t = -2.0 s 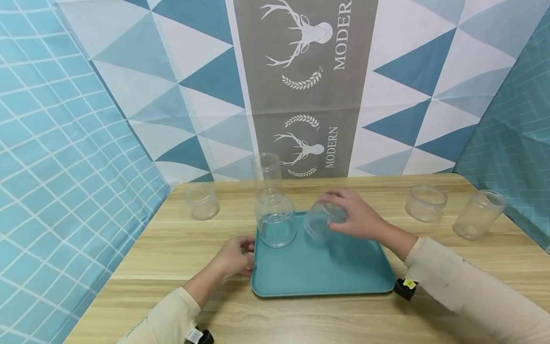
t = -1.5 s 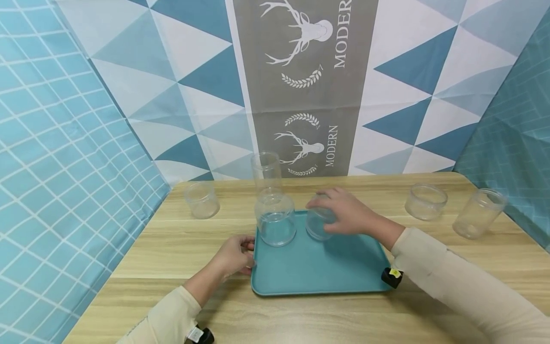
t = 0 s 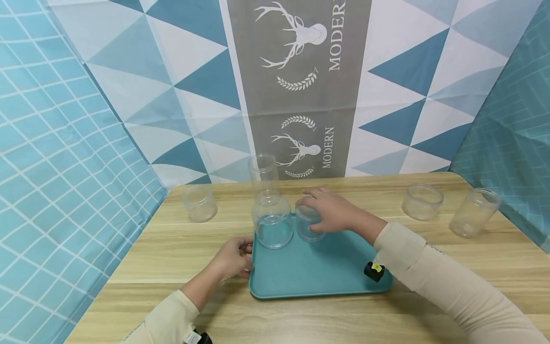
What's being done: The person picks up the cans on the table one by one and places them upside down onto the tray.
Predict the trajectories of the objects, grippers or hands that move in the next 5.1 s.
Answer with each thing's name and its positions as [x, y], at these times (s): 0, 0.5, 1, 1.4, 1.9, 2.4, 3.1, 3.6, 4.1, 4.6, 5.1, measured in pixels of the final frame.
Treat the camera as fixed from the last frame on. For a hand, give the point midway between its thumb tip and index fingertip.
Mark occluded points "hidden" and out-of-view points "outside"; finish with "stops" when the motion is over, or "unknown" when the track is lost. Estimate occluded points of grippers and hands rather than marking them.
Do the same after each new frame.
left hand: [247, 256] [247, 255] [240, 243] [235, 224] [233, 206] [243, 190] [250, 173] [256, 165] [265, 158] stops
right hand: [298, 217] [302, 214] [321, 208] [333, 209] [344, 212] [351, 216] [351, 216] [345, 206] [339, 200] [331, 194] [320, 193]

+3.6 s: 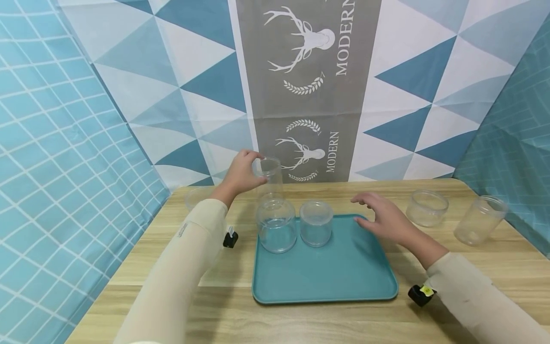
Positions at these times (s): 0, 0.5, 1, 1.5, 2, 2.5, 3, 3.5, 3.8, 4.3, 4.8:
tall clear plastic can: [269, 183] [269, 183] [269, 183] [269, 183] [270, 183] [272, 180] [277, 177] [285, 175] [290, 174] [298, 170] [309, 165]
left hand: [261, 168] [270, 160] [273, 160] [272, 163] [272, 161] [274, 162] [276, 159] [287, 162] [290, 160] [296, 156] [301, 149]
right hand: [350, 211] [345, 204] [336, 198] [325, 197] [320, 194] [319, 192] [322, 188] [323, 184] [327, 179] [332, 175] [338, 171]

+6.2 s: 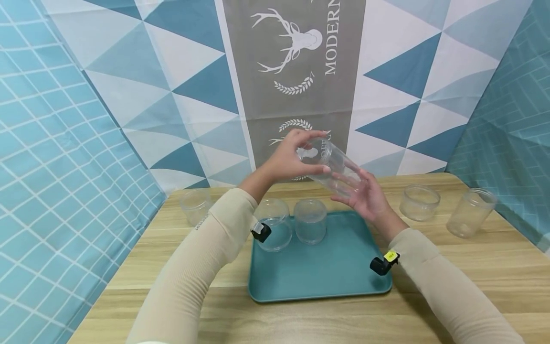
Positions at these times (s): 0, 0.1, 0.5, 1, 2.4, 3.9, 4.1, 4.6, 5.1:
tall clear plastic can: [332, 166] [333, 168] [340, 175] [353, 179] [378, 197] [380, 196] [377, 196] [369, 199] [362, 203]
left hand: [324, 151] [326, 151] [327, 162] [321, 178] [283, 221] [253, 252] [252, 251] [248, 246] [250, 252]
right hand: [348, 164] [350, 165] [357, 169] [370, 173] [394, 176] [391, 166] [386, 167] [371, 172] [358, 176]

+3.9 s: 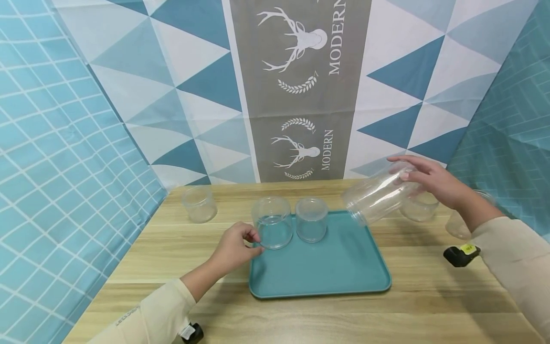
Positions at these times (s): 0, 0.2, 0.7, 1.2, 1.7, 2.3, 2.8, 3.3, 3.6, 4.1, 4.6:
tall clear plastic can: [382, 195] [378, 195] [371, 198] [364, 202] [357, 205] [353, 207] stops
right hand: [393, 166] [388, 166] [373, 171] [360, 176] [347, 186] [339, 194] stops

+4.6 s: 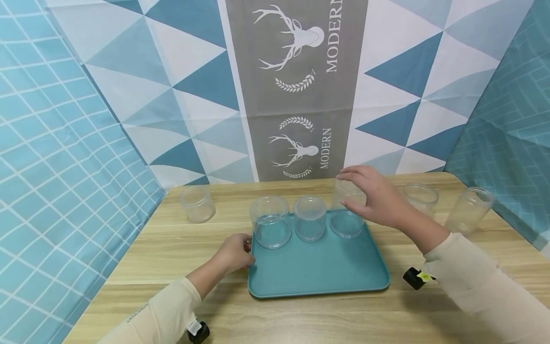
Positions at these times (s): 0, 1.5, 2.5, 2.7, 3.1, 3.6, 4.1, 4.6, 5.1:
left hand: [246, 252] [240, 245] [207, 229] [202, 225] [196, 215] [190, 207] [191, 200] [192, 192] [195, 188]
right hand: [336, 191] [286, 243] [256, 262] [250, 264] [243, 266] [239, 266] [233, 264] [227, 260] [219, 259]

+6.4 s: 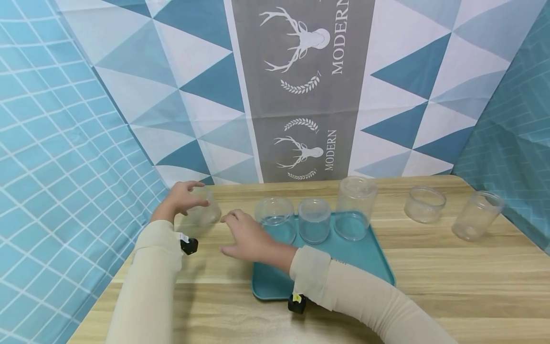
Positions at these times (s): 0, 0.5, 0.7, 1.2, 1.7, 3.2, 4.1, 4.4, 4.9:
medium clear plastic can: [204, 207] [206, 206] [206, 205] [207, 196] [212, 194] [255, 184] [278, 195] [284, 196] [295, 197]
left hand: [199, 194] [201, 193] [201, 192] [203, 187] [207, 185] [249, 180] [277, 195] [280, 196] [272, 194]
right hand: [214, 236] [214, 230] [216, 228] [226, 217] [240, 201] [279, 170] [287, 181] [291, 182] [302, 183]

